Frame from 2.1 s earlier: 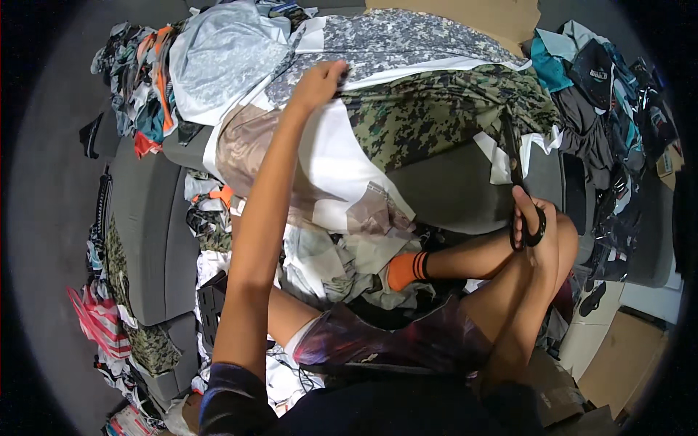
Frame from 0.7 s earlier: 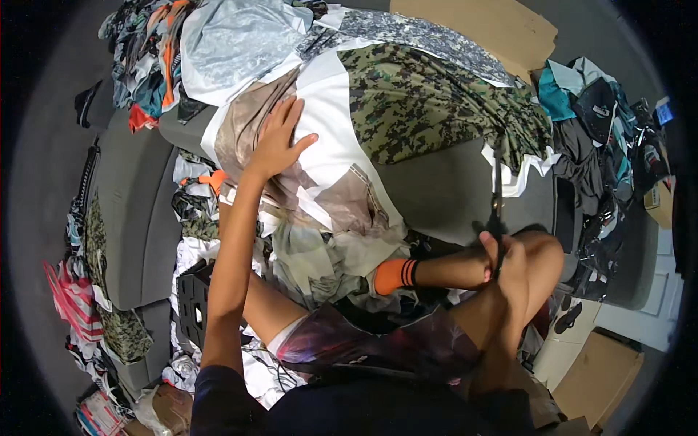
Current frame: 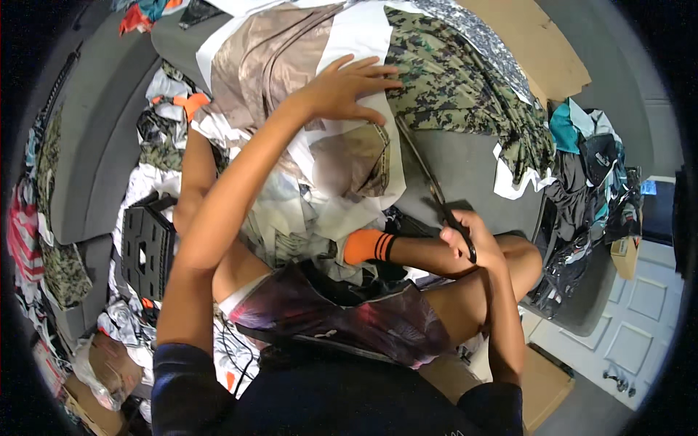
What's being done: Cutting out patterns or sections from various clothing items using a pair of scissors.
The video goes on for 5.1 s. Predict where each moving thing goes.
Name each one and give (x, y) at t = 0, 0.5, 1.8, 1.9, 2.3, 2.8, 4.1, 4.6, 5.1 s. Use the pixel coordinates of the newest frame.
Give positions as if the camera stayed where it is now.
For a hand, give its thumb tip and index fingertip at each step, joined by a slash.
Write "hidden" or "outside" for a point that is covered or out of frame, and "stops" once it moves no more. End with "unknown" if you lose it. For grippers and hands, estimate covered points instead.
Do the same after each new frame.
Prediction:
large black scissors: (436, 191) (427, 170) (418, 172) (419, 173) (416, 174) (415, 173) (413, 175) (411, 163) (405, 162)
right hand: (439, 233)/(453, 240) (432, 210)/(444, 221) (415, 211)/(432, 229) (415, 211)/(432, 229) (412, 211)/(428, 230) (412, 211)/(428, 230) (412, 213)/(427, 234) (413, 200)/(426, 224) (403, 197)/(415, 224)

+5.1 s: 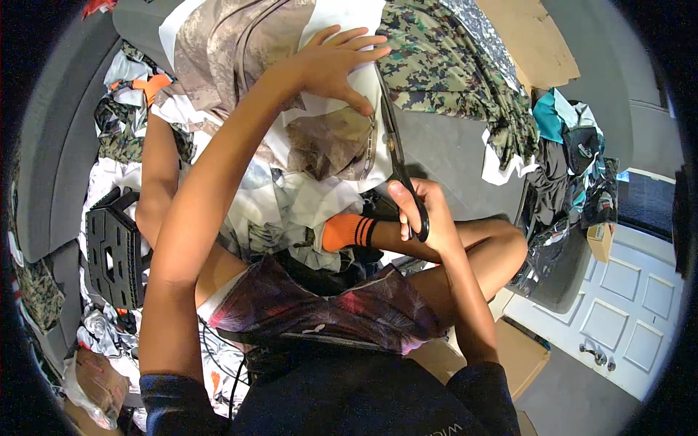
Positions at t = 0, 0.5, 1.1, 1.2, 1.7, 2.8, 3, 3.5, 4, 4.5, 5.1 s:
large black scissors: (394, 147) (390, 149) (388, 150) (387, 150) (383, 165) (381, 135) (381, 132) (380, 131) (378, 133) (375, 134) (371, 134)
right hand: (392, 186)/(403, 214) (386, 187)/(398, 216) (385, 188)/(396, 218) (382, 189)/(394, 219) (378, 200)/(383, 228) (380, 170)/(382, 199) (379, 167)/(382, 197) (377, 165)/(382, 199) (371, 168)/(382, 201) (368, 168)/(375, 203) (359, 168)/(367, 205)

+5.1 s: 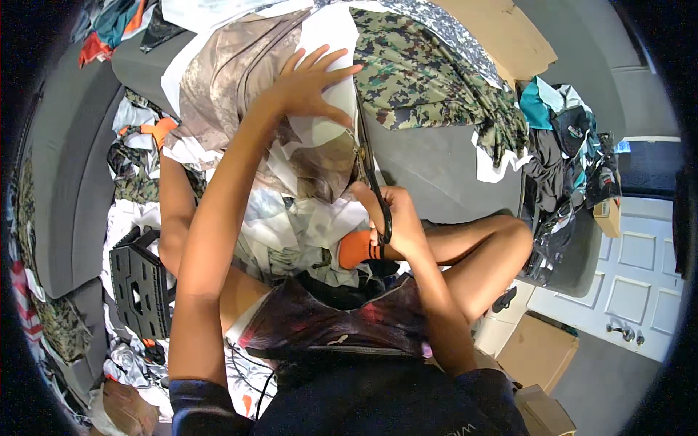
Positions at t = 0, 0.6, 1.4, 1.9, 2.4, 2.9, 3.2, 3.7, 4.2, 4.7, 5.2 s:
large black scissors: (365, 157) (432, 165) (480, 183) (479, 184) (472, 191) (430, 213) (416, 203) (404, 180) (401, 180) stops
white fabric sheet with camouflage panels: (348, 87) (352, 78) (347, 89) (354, 91) (344, 81) (354, 95) (354, 103) (359, 104) stops
left hand: (344, 128)/(358, 68) (380, 166)/(390, 108) (269, 45)/(258, 25) (349, 50)/(349, 41) (368, 31)/(365, 19) (365, 138)/(356, 76) (365, 140)/(354, 72) (370, 137)/(359, 69) (370, 136)/(357, 69) (369, 132)/(366, 70) (361, 132)/(378, 81)
right hand: (359, 189)/(371, 220) (431, 192)/(431, 217) (471, 196)/(461, 220) (468, 196)/(459, 219) (459, 203)/(454, 225) (432, 259)/(437, 265) (419, 243)/(432, 249) (406, 219)/(420, 233) stops

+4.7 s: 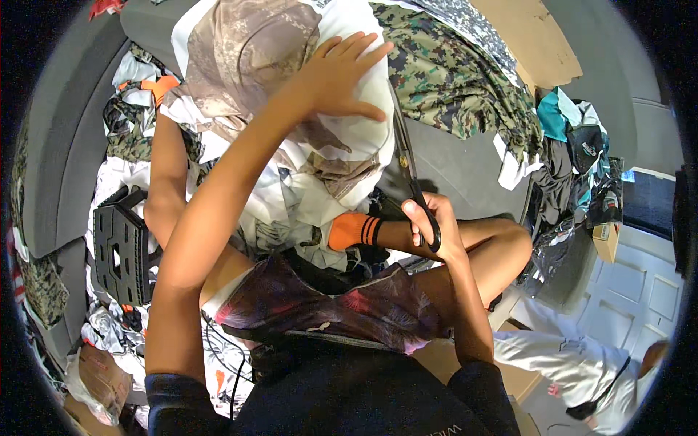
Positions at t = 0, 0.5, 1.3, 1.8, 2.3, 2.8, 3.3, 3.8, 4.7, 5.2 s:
large black scissors: (407, 163) (405, 166) (406, 166) (403, 166) (399, 168) (398, 170) (397, 172) (398, 148) stops
left hand: (381, 109)/(387, 44) (372, 108)/(398, 58) unknown
right hand: (405, 203)/(416, 223) (407, 203)/(416, 225) (403, 203)/(411, 228) (400, 202)/(407, 229) (390, 203)/(398, 231) unknown

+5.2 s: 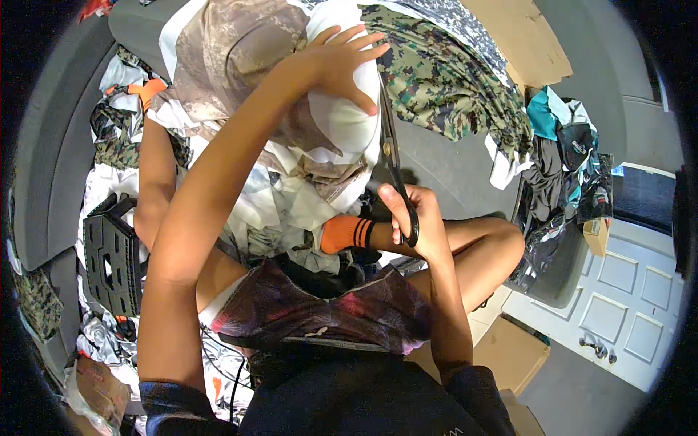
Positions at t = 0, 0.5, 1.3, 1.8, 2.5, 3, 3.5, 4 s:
large black scissors: (390, 152) (390, 146) (388, 138) stops

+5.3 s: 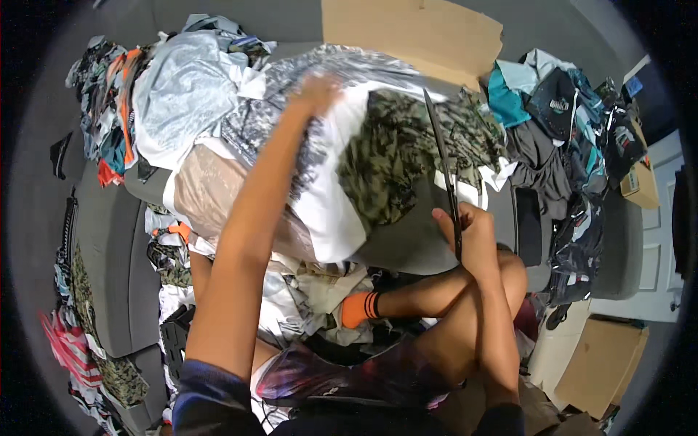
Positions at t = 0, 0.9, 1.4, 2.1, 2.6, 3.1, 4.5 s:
large black scissors: (447, 177) (495, 167) (492, 176) (402, 249) (383, 252) (369, 240) (362, 238)
white fabric sheet with camouflage panels: (333, 163) (312, 155) (297, 160) (300, 179) (295, 186) (299, 186) (301, 187)
left hand: (351, 93)/(345, 84) (428, 112)/(423, 90) (273, 145)/(273, 122) (212, 173)/(203, 153) (317, 205)/(319, 167) (322, 211)/(318, 160) unknown
right hand: (446, 214)/(461, 237) (477, 193)/(481, 221) (477, 216)/(469, 237) (417, 281)/(433, 295) (398, 286)/(415, 295) (377, 280)/(396, 288) (370, 274)/(393, 286)

